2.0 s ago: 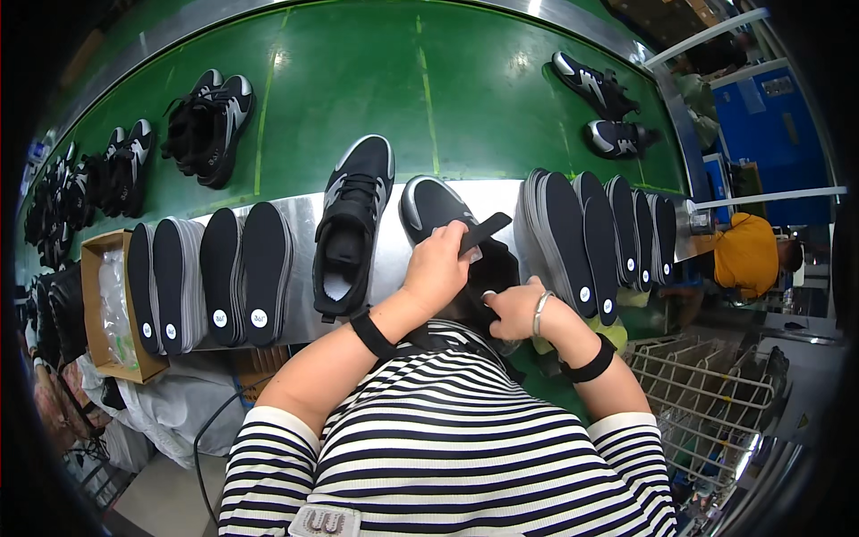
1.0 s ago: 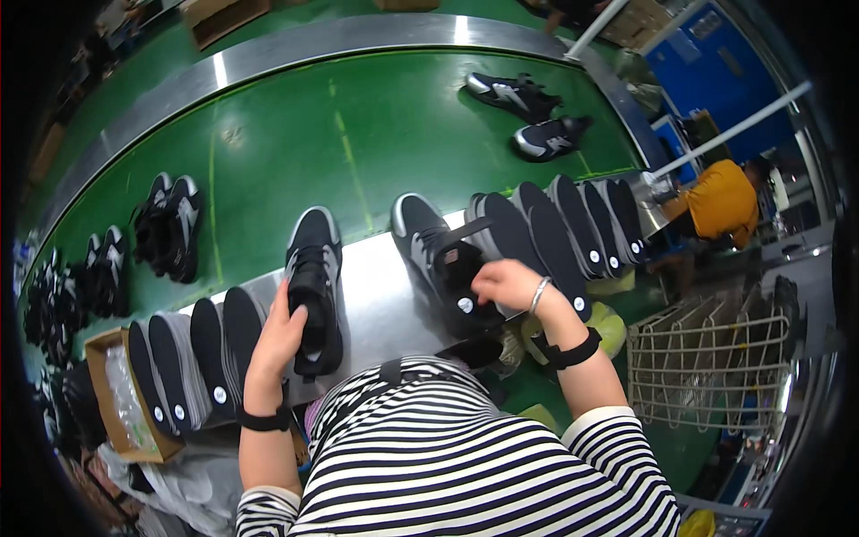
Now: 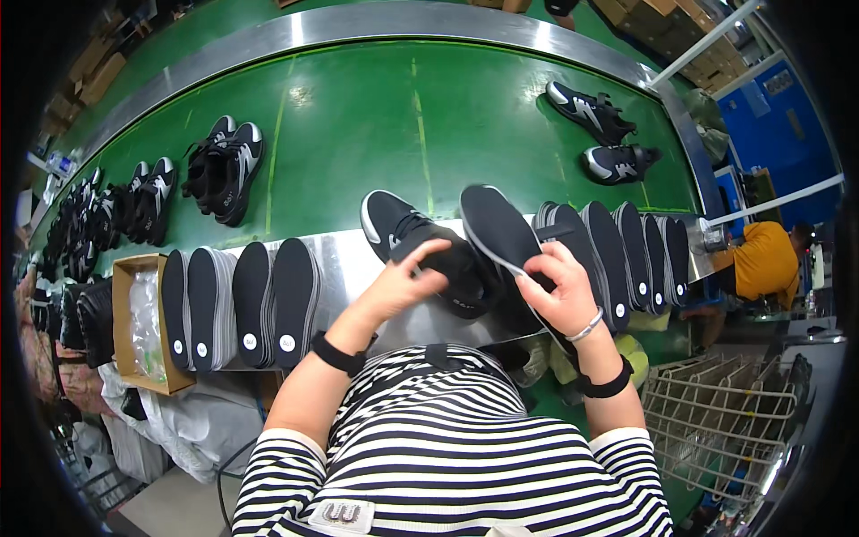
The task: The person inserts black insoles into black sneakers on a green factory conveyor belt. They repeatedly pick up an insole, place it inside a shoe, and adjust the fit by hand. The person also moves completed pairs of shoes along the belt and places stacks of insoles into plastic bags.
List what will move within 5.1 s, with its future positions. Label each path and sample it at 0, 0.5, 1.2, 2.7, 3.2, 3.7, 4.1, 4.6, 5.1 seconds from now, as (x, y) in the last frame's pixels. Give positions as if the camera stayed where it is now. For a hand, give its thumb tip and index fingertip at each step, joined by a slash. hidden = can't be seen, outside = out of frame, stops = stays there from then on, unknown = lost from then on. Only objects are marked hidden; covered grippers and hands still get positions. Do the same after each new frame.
black and silver sneaker: (427, 251) (412, 242) (443, 257) (458, 262) (460, 262) (463, 251) (452, 240) (376, 121) (363, 133)
black and silver sneaker: (507, 298) (507, 298) (507, 298) (507, 298) (507, 298) (525, 258) (513, 253) (431, 151) (409, 146)
black insole: (534, 285) (534, 285) (534, 285) (534, 285) (534, 285) (534, 285) (528, 282) (451, 161) hidden
black insole: (517, 251) (492, 282) (465, 272) (477, 287) (479, 288) (479, 278) hidden hidden hidden
left hand: (451, 279)/(446, 253) (450, 240)/(441, 234) (459, 244)/(463, 237) (473, 240)/(470, 234) (469, 254)/(477, 242) (479, 242)/(476, 225) (510, 292)/(491, 248) (420, 151)/(408, 115) (463, 294)/(452, 258)
right hand: (522, 281)/(530, 274) (520, 319)/(524, 321) (483, 297)/(485, 292) (495, 333)/(499, 326) (480, 327)/(483, 308) (528, 326)/(532, 320) (493, 339)/(501, 327) (510, 316)/(521, 292) (525, 303)/(524, 296)

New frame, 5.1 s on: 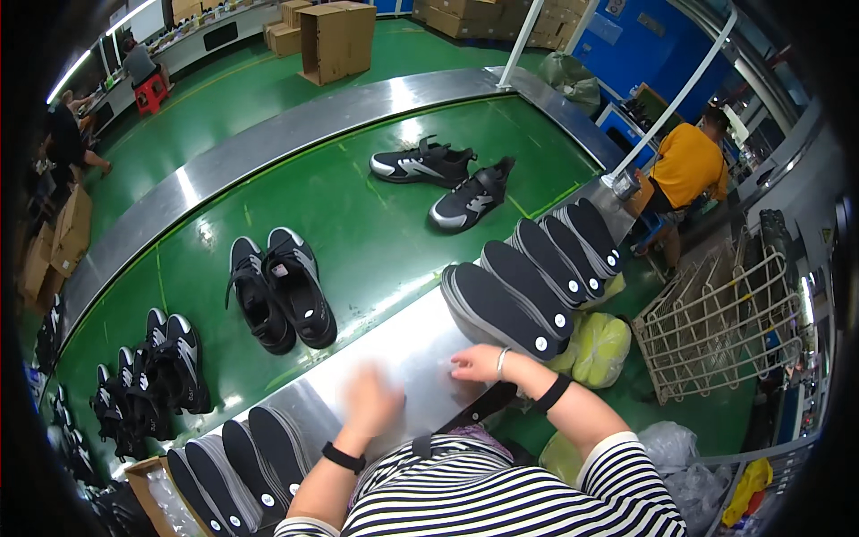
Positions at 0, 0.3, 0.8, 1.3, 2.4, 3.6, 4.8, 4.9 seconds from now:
black and silver sneaker: (471, 197) (471, 197) (463, 204) (413, 205) (372, 364) (364, 365) stops
black and silver sneaker: (421, 165) (421, 165) (421, 165) (421, 165) (404, 328) (430, 356) stops
left hand: (399, 392)/(374, 366) (400, 415)/(373, 379) (401, 421)/(376, 381) (403, 420)/(377, 380) (397, 402)/(358, 380) (418, 344)/(417, 347) (426, 382)/(424, 381) (369, 396)/(372, 391)
right hand: (455, 374)/(454, 364) (490, 233)/(494, 222) (488, 198)/(501, 170) (443, 199)/(443, 196) (414, 391)/(428, 384) (437, 345)/(433, 334) (509, 310)/(504, 299) (534, 295)/(535, 282)

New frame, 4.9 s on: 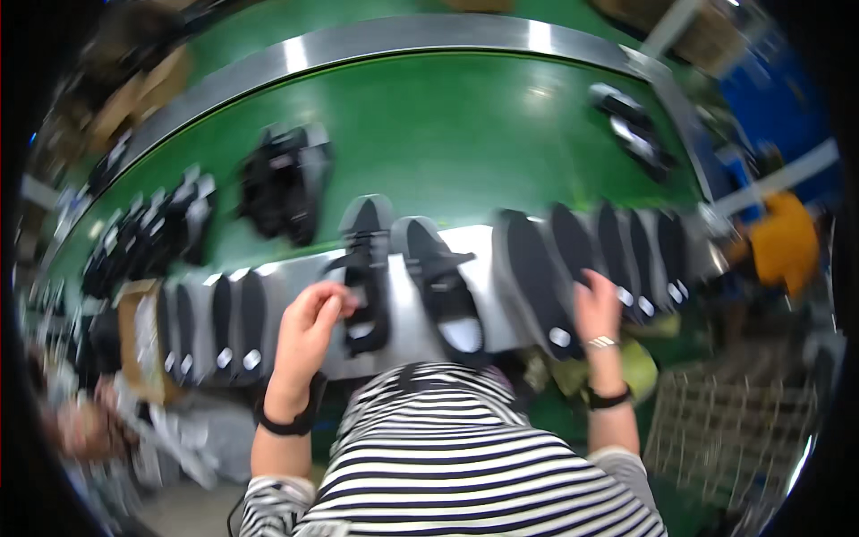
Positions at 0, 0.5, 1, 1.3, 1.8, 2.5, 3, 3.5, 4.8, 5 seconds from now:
black and silver sneaker: (440, 289) (440, 289) (428, 291) (408, 274) stops
stack of black insoles: (533, 282) (533, 282) (533, 282) (533, 282) (528, 305) (481, 403) (443, 332) (452, 304) stops
stack of black insoles: (574, 262) (573, 267) (555, 287) (549, 293) (539, 316) (484, 446) (484, 387) (453, 382) (449, 324) (439, 325)
left hand: (340, 299)/(347, 297) (113, 325)/(96, 344) (477, 379)/(483, 352) (473, 355)/(476, 319) (517, 309)/(513, 313) (463, 415)/(461, 412) (423, 342)/(421, 339) (434, 308)/(432, 307) (430, 304)/(429, 306) (421, 304)/(421, 305)
right hand: (582, 285)/(589, 273) (578, 302)/(593, 294) (554, 318)/(561, 313) (549, 325)/(562, 321) (538, 345)/(538, 335) (475, 461)/(465, 448) (467, 402)/(468, 389) (431, 415)/(430, 400) (429, 335)/(434, 340) (417, 334)/(422, 337)

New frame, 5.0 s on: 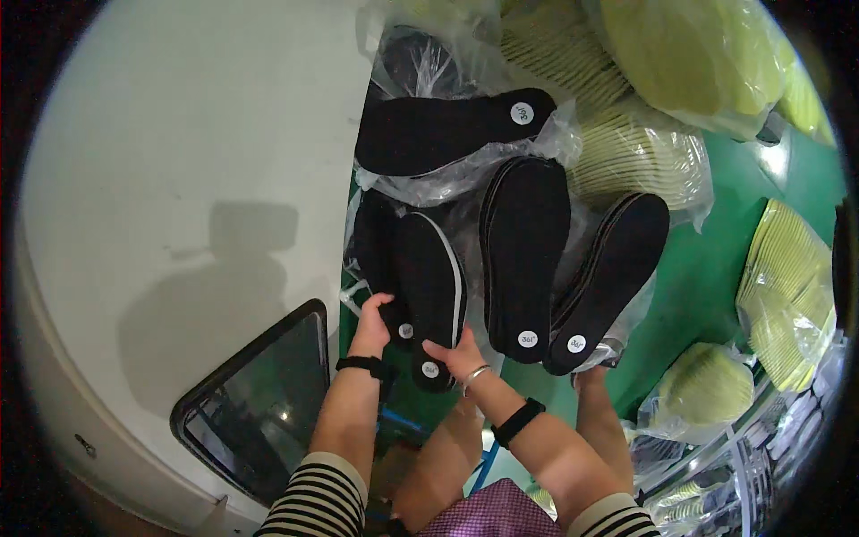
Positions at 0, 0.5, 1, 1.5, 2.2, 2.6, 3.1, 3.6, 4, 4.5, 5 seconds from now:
stack of black insoles: (431, 295) (422, 266) (411, 280) (411, 280) (411, 280) (411, 280) (411, 280) (411, 280) (411, 280) hidden hidden
stack of black insoles: hidden hidden (762, 440) (762, 440) (762, 440) (762, 440) (764, 435) (713, 503) hidden hidden hidden
left hand: (387, 294)/(398, 286) (381, 291)/(373, 284) (495, 423)/(480, 399) outside/(610, 512) (738, 494)/(730, 477) (777, 423)/(766, 403) (781, 381)/(764, 373) outside/(723, 518) unknown
right hand: (425, 344)/(449, 320) (443, 353)/(459, 333) (701, 456)/(695, 438) outside (676, 519)/(664, 504) (722, 474)/(709, 460) (740, 430)/(736, 414) (687, 508)/(681, 499) unknown

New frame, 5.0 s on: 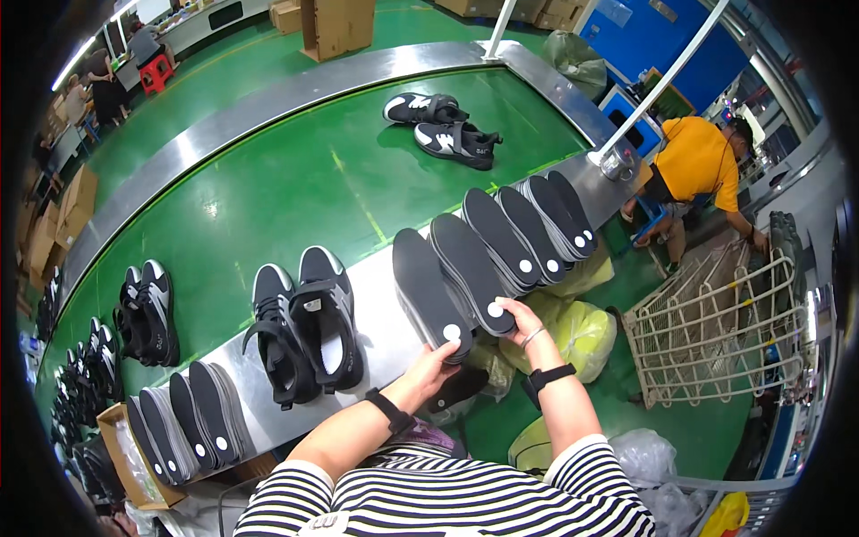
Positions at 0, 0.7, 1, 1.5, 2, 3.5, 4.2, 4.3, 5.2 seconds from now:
black and silver sneaker: (281, 336) (281, 336) (293, 336) (291, 335) (298, 333) (299, 333) (299, 333) (301, 334) (307, 335)
black insole: hidden (437, 280) (451, 276) (347, 350) (336, 355) (343, 352) (332, 358) stops
left hand: (454, 341)/(449, 337) (244, 363)/(239, 356) (324, 372)/(288, 343) (301, 311)/(301, 313) (303, 304)/(305, 309) (304, 305)/(309, 312) (304, 306)/(313, 312) (306, 305)/(313, 312) (201, 385)/(205, 374)
right hand: (500, 300)/(494, 300) (426, 303)/(443, 278) (438, 298)/(453, 275) (373, 368)/(379, 362) (343, 394)/(355, 368) (335, 394)/(350, 366) (314, 329)/(318, 336) (313, 328)/(319, 335) (316, 350)/(313, 340)

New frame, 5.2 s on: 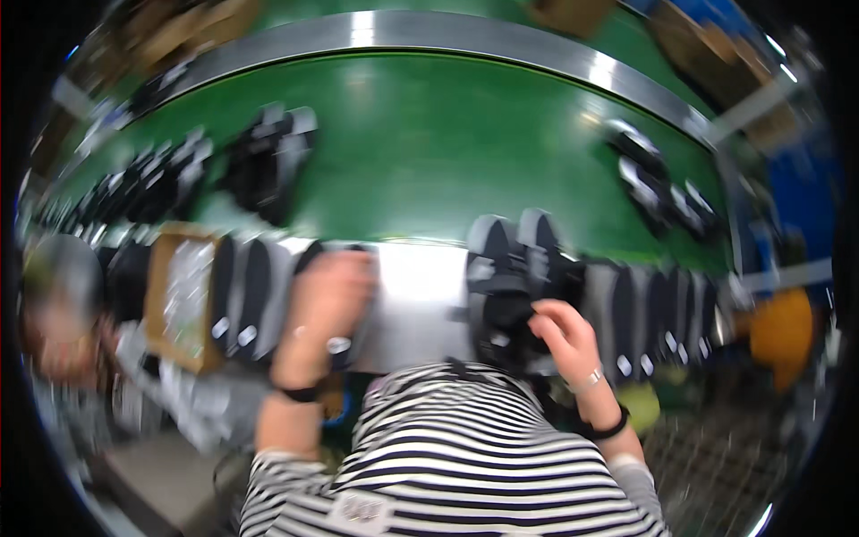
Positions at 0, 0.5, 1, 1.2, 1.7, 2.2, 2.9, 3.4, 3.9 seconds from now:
black and silver sneaker: (550, 264) (550, 264) (553, 285) (553, 286) (556, 286) (557, 283) (559, 283) (563, 284) (574, 285)
black insole: hidden (648, 317) (647, 316) (646, 318) (621, 358) (576, 323) (560, 320) (567, 313) (577, 315)
left hand: (358, 277)/(367, 266) (363, 223)/(359, 200) (565, 271)/(554, 258) (561, 272)/(553, 261) (566, 266)/(559, 252) (563, 268)/(557, 252) (569, 269)/(562, 253) (569, 266)/(562, 251) (576, 273)/(567, 257)
right hand: (540, 323)/(537, 311) (640, 323)/(656, 322) (644, 322)/(661, 317) (633, 328)/(654, 319) (613, 349)/(610, 364) (580, 361)/(594, 345) (552, 321)/(555, 315) (564, 349)/(562, 330) (564, 342)/(567, 324)

